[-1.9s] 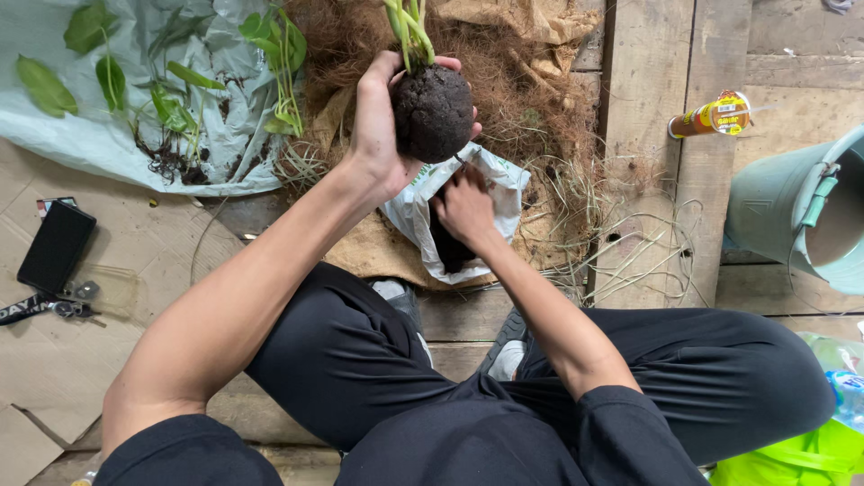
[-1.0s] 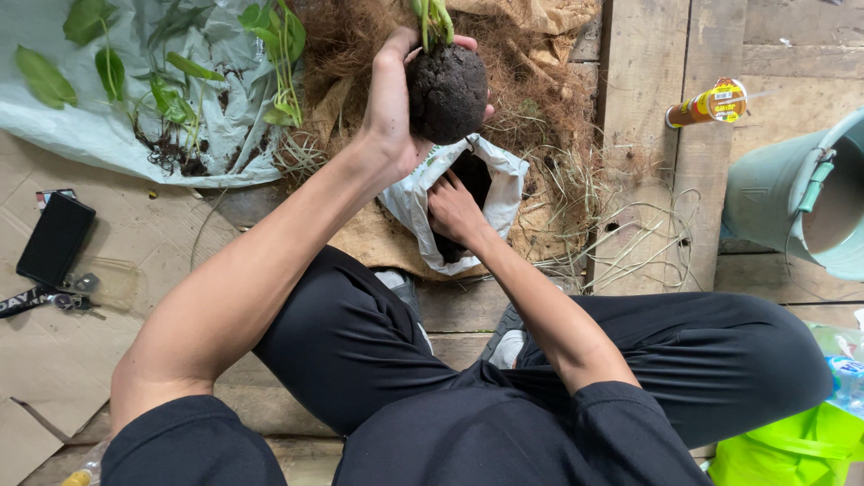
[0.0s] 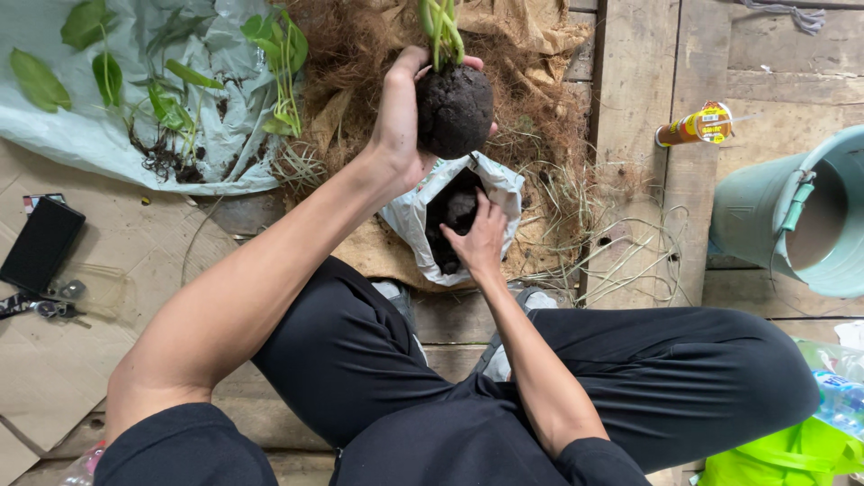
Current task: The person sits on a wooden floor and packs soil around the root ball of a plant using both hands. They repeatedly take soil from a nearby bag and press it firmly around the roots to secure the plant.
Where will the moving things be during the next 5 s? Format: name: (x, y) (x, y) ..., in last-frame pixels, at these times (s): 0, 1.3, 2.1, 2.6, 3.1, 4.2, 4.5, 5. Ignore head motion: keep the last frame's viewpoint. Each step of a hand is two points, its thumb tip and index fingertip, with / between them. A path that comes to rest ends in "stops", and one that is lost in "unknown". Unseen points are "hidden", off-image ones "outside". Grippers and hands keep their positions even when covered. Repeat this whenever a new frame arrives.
leafy plant with soil root ball: (454, 108) (451, 101) (455, 96) (457, 99) (467, 111) (465, 91) (466, 76) (445, 78)
small clump of dark soil: hidden hidden hidden hidden hidden (513, 228) (521, 198) (498, 163)
left hand: (420, 46)/(478, 68) (421, 37)/(473, 59) (425, 32)/(477, 55) (431, 36)/(479, 57) (444, 47)/(493, 69) (430, 30)/(489, 31) outside/(492, 23) (400, 2)/(461, 31)
right hand: (441, 227)/(481, 185) (459, 199)/(476, 167) (458, 226)/(469, 193) (462, 205)/(471, 175) (471, 210)/(477, 180) (491, 237)/(504, 215) (511, 221)/(499, 195) (503, 175)/(487, 153)

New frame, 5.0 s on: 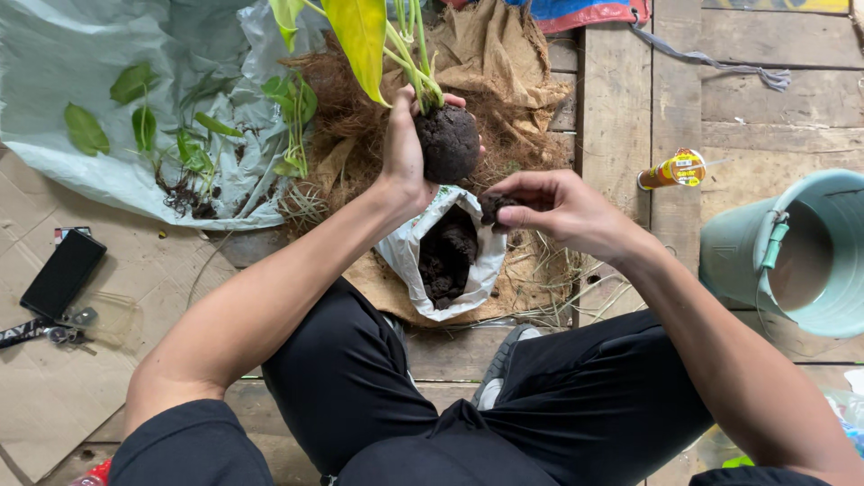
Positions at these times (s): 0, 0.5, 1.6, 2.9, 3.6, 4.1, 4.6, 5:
leafy plant with soil root ball: (447, 142) (453, 128) (445, 119) (452, 122) (469, 134) (468, 147) (473, 149) (465, 146)
small clump of dark soil: (495, 209) (505, 194) (492, 219) (501, 130) (513, 143) (510, 154) stops
left hand: (408, 85)/(458, 105) (413, 71)/(466, 87) (410, 68)/(461, 75) (414, 60)/(484, 82) (432, 68)/(499, 97) (435, 85)/(493, 115) (435, 72)/(497, 116) (435, 84)/(489, 107)
right hand: (500, 219)/(485, 202) (518, 190)/(497, 181) (502, 228)/(482, 210) (506, 167)/(514, 106) (503, 182)/(523, 126) (503, 192)/(534, 130) (510, 194)/(527, 158) (525, 178)/(526, 160)

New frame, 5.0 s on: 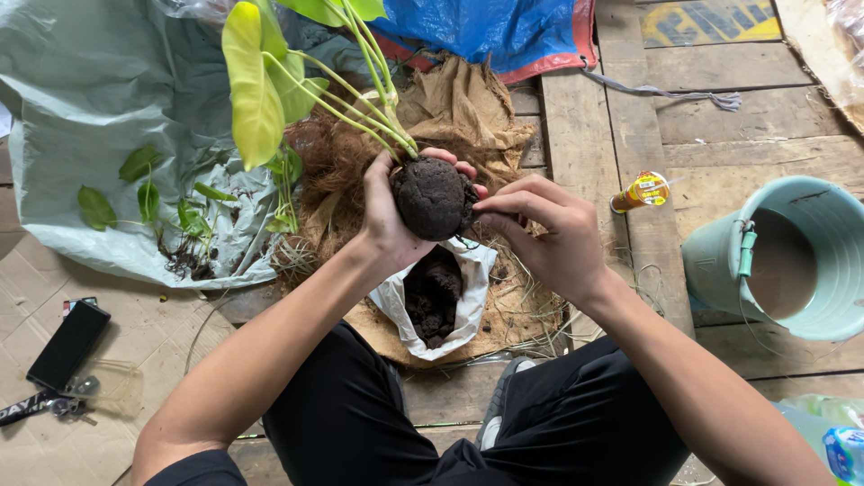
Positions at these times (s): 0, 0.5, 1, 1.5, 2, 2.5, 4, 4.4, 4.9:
leafy plant with soil root ball: (431, 197) (431, 199) (427, 202) (429, 209) (433, 211) (441, 218) (450, 242) (454, 248) (440, 215)
left hand: (396, 146)/(447, 161) (388, 140)/(449, 164) (389, 145)/(449, 165) (391, 147)/(455, 174) (400, 157)/(452, 182) (404, 156)/(454, 184) (429, 173)/(480, 208) (428, 177)/(481, 220) (409, 157)/(459, 184)
right hand: (485, 221)/(482, 204) (513, 193)/(506, 166) (472, 243)/(473, 167) (467, 246)/(463, 196) (472, 256)/(469, 194) (478, 253)/(472, 206) (498, 267)/(494, 194) (485, 269)/(478, 173) (491, 258)/(497, 163)

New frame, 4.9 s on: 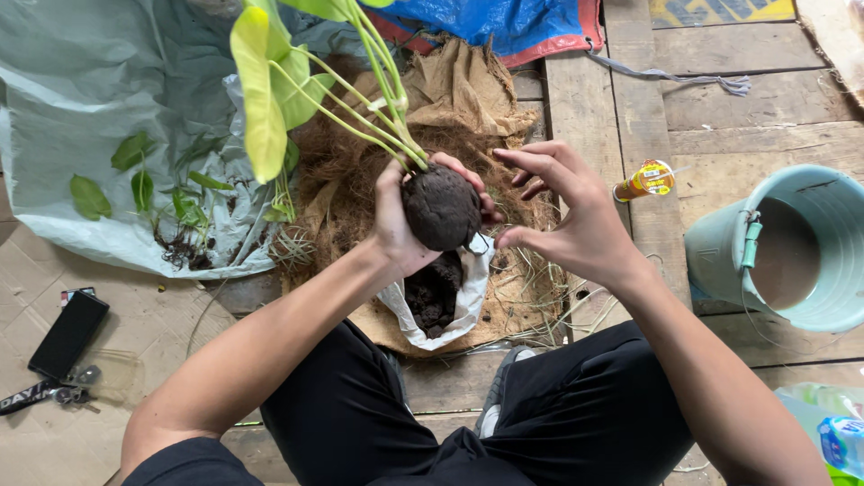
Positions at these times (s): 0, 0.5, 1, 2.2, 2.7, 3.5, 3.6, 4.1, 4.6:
leafy plant with soil root ball: (440, 207) (446, 200) (444, 215) (451, 232) (425, 192) stops
left hand: (408, 147)/(459, 175) (403, 145)/(461, 167) (413, 155)/(462, 182) (438, 168)/(485, 210) (392, 135)/(442, 159) (376, 140)/(430, 161) (378, 140)/(431, 158) (394, 141)/(439, 166) (390, 141)/(438, 160)
right hand: (491, 249)/(497, 153) (471, 239)/(478, 157) (476, 238)/(492, 140) (485, 253)/(493, 125) (486, 203)/(473, 164) (457, 235)/(456, 169) (459, 233)/(451, 179) (478, 220)/(467, 173) (454, 236)/(450, 172)

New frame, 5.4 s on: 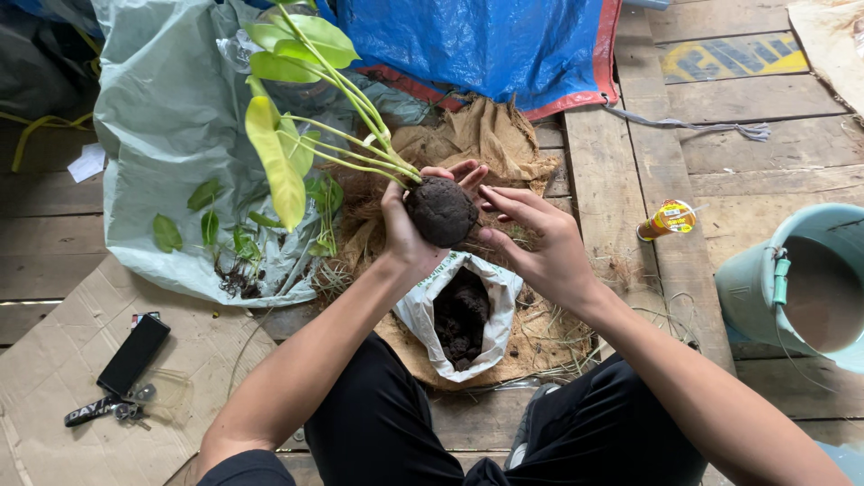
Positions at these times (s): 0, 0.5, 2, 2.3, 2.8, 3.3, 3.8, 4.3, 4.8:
leafy plant with soil root ball: (440, 211) (472, 202) (482, 232) (478, 239) (465, 221) (455, 223) (453, 215) (470, 192) (465, 201)
left hand: (405, 170)/(451, 178) (446, 172)/(469, 175) (461, 199)/(513, 187) (480, 207)/(493, 211) (439, 180)/(500, 164) (426, 174)/(491, 160) (419, 167)/(482, 156) (436, 168)/(469, 170) (441, 179)/(461, 176)
right hand: (481, 237)/(482, 189) (478, 220)/(480, 183) (518, 182)/(491, 126) (493, 219)/(486, 131) (494, 191)/(493, 151) (483, 234)/(481, 197) (479, 232)/(485, 189) (470, 205)/(476, 185) (464, 216)/(478, 175)

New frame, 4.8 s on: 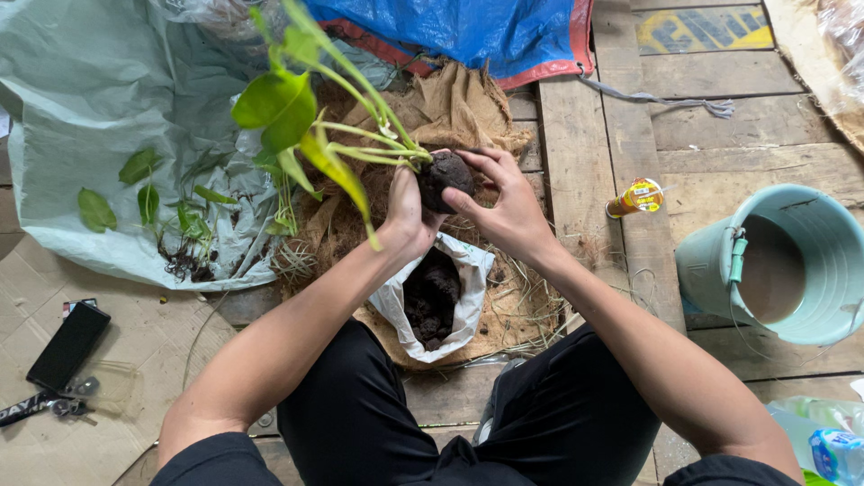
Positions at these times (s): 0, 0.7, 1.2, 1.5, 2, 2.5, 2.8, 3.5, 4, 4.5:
leafy plant with soil root ball: (445, 181) (452, 182) (452, 185) (463, 176) (466, 173) (444, 175) (431, 184) (462, 220) (451, 215) (445, 212)
left hand: (419, 157)/(440, 154) (426, 151)/(445, 136) (419, 149)/(449, 141) (425, 154)/(451, 142) (438, 156)/(443, 126) (411, 168)/(414, 143) (393, 159)/(420, 146) (437, 171)/(493, 187) (420, 171)/(475, 184) (410, 171)/(463, 182)
right hand: (446, 198)/(460, 153) (444, 212)/(458, 149) (448, 208)/(455, 151) (460, 195)/(460, 152) (481, 171)/(467, 168) (437, 199)/(447, 151) (443, 203)/(453, 150) (490, 224)/(503, 161) (471, 240)/(501, 164) (460, 243)/(501, 164)

